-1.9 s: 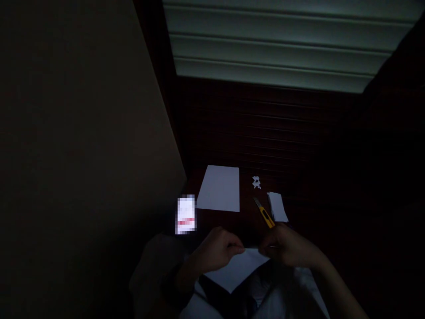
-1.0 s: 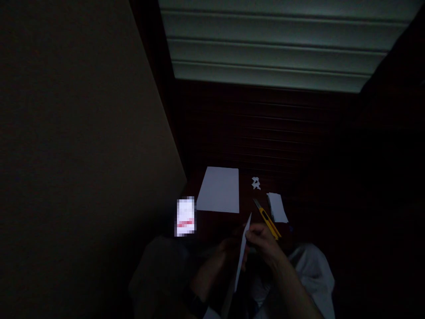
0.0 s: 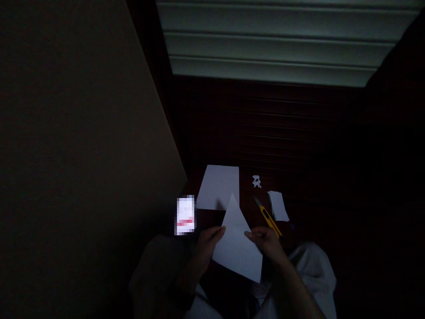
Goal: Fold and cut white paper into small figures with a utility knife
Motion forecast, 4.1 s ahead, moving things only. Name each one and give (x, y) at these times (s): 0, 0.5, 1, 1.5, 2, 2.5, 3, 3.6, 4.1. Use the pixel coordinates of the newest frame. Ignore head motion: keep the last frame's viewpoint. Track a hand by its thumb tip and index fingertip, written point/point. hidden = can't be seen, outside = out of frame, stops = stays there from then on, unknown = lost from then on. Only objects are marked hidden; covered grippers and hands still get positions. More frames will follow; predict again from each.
white paper sheet with diagonal crease: (237, 244) (234, 247) (236, 264) (228, 250) (236, 232) (237, 237) (243, 237) (236, 237) (238, 237)
left hand: (225, 230)/(228, 233) (224, 224)/(227, 227) (219, 214)/(222, 215) (207, 207)/(211, 207) (222, 225)/(226, 224) (228, 238)/(229, 226) (226, 247)/(227, 231) (226, 235)/(231, 231) (225, 234)/(230, 231)
right hand: (249, 233)/(248, 237) (248, 237)/(250, 244) (247, 247)/(249, 254) (251, 241)/(251, 247) (258, 230)/(255, 229) (251, 237)/(253, 220) (259, 229)/(254, 226) (255, 233)/(249, 232) (257, 229)/(252, 226)

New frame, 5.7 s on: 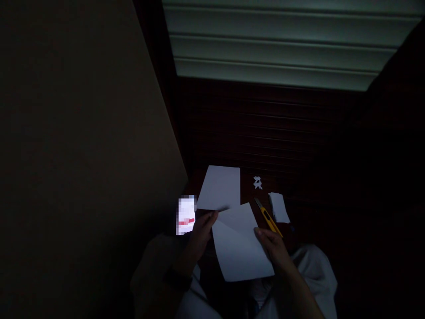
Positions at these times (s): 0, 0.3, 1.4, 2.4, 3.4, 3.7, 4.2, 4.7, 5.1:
white paper sheet with diagonal crease: (240, 243) (242, 251) (243, 246) (239, 228) (243, 223) (246, 223) (246, 229) (250, 221) (246, 225)
left hand: (217, 217)/(221, 215) (215, 216)/(220, 218) (220, 219)/(222, 213) (219, 219)/(219, 219) (222, 217)/(224, 219) (221, 221)/(224, 223) (222, 222)/(226, 220) (223, 225)/(225, 222) (233, 247)/(233, 240)
right hand: (259, 232)/(255, 240) (258, 232)/(255, 239) (260, 233)/(255, 238) (273, 227)/(269, 217) (257, 233)/(254, 233) (261, 229)/(259, 224) (264, 243)/(259, 231) (266, 237)/(264, 233) (262, 230)/(262, 233)

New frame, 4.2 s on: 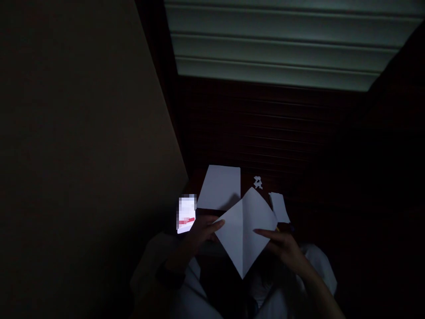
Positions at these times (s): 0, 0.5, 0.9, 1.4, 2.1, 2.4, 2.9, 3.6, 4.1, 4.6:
white paper sheet with diagonal crease: (247, 229) (251, 220) (247, 224) (251, 222) (256, 229) (248, 217) (252, 218) (243, 206) (244, 210) (257, 222)
left hand: (223, 221)/(227, 220) (224, 225)/(226, 222) (234, 246)/(233, 240) (245, 248)/(248, 252) (247, 231)/(248, 231) (240, 226)/(243, 222) (247, 228)/(248, 224) (243, 224)/(244, 225) (246, 229)/(245, 225) (242, 226)/(248, 229)
right hand: (265, 243)/(260, 231) (267, 237)/(265, 233) (263, 229)/(263, 232) (258, 227)/(258, 218) (254, 241)/(258, 226) (251, 247)/(251, 235) (256, 235)/(254, 228) (253, 241)/(251, 234) (258, 235)/(254, 227) (261, 228)/(259, 222)

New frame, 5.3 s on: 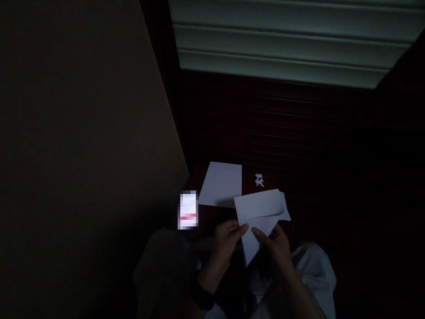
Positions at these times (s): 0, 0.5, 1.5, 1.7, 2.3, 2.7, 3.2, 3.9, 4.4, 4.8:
white paper sheet with diagonal crease: (258, 220) (258, 218) (260, 218) (260, 219) (257, 215) (255, 212) (257, 210) (256, 207) (255, 206) (253, 204)
left hand: (247, 225)/(248, 225) (246, 224)/(248, 224) (249, 226)/(250, 230) (251, 231)/(252, 234) (250, 224)/(250, 228) (250, 220)/(249, 224) (250, 218)/(248, 222) (249, 215)/(248, 218) (252, 224)/(251, 228) (252, 223)/(251, 227)
right hand: (258, 229)/(260, 220) (258, 230)/(262, 219) (260, 227)/(265, 218) (262, 226)/(267, 217) (255, 235)/(259, 218) (255, 239)/(257, 221) (254, 240)/(256, 220) stops

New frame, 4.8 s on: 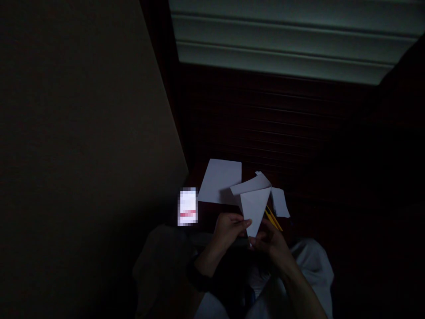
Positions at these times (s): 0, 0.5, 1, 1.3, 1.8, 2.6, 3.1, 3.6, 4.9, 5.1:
white paper sheet with diagonal crease: (253, 201) (253, 200) (253, 200) (253, 200) (252, 200) (254, 202) (257, 204) (254, 210) (245, 214) (246, 213)
left hand: (252, 220)/(250, 224) (252, 218)/(251, 222) (251, 218)/(250, 222) (251, 217)/(251, 221) (252, 217)/(250, 220) (253, 222)/(252, 226) (253, 225)/(252, 228) (252, 231)/(249, 236) (237, 230)/(234, 232) (237, 222)/(238, 226)
right hand: (252, 239)/(255, 221) (252, 239)/(255, 219) (251, 242)/(253, 222) (253, 237)/(253, 221) (251, 242)/(253, 223) (255, 237)/(255, 222) (256, 236)/(259, 223) (257, 231)/(259, 221) (247, 222)/(246, 224) (247, 222)/(247, 224)

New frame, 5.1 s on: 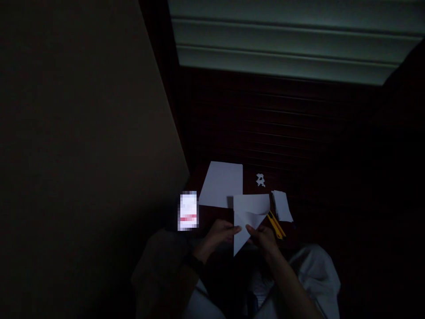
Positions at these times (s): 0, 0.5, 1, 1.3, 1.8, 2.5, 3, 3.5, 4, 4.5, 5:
left hand: (239, 227)/(239, 231) (238, 220)/(239, 224) (237, 221)/(238, 225) (237, 222)/(239, 225) (238, 223)/(239, 225) (238, 225)/(238, 227) (239, 226)/(239, 227) (237, 222)/(238, 224) (236, 220)/(237, 222) (243, 232)/(240, 218) (244, 237)/(239, 221)
right hand: (249, 227)/(249, 229) (250, 226)/(250, 229) (250, 226)/(251, 230) (250, 227)/(252, 232) (253, 224)/(257, 231) (259, 222)/(261, 225) (264, 220)/(268, 228) unknown

